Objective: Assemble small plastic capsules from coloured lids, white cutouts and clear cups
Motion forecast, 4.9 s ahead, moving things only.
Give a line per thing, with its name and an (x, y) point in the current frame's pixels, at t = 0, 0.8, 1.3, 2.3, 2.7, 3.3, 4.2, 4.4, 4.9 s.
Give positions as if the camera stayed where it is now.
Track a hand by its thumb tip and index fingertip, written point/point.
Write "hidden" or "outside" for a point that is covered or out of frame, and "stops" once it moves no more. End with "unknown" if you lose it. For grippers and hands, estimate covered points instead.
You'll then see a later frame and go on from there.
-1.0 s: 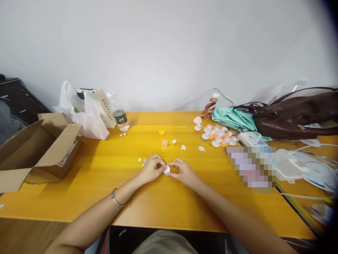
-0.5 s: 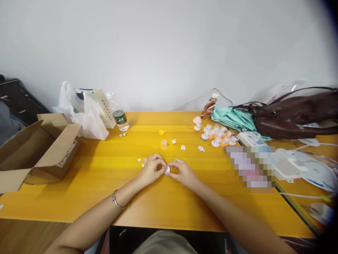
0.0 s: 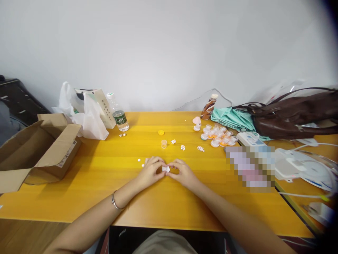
tiny white round cutout: (139, 160) (139, 160) (139, 160) (139, 160) (139, 160) (139, 160) (139, 160) (140, 160) (162, 168)
left hand: (165, 170)/(167, 168) (161, 172)/(168, 168) (162, 175)/(167, 171) (143, 164)/(144, 165) (151, 166)/(153, 168) (163, 171)/(164, 171) (144, 160)/(145, 156) (140, 160)/(139, 159) (160, 168)/(162, 168)

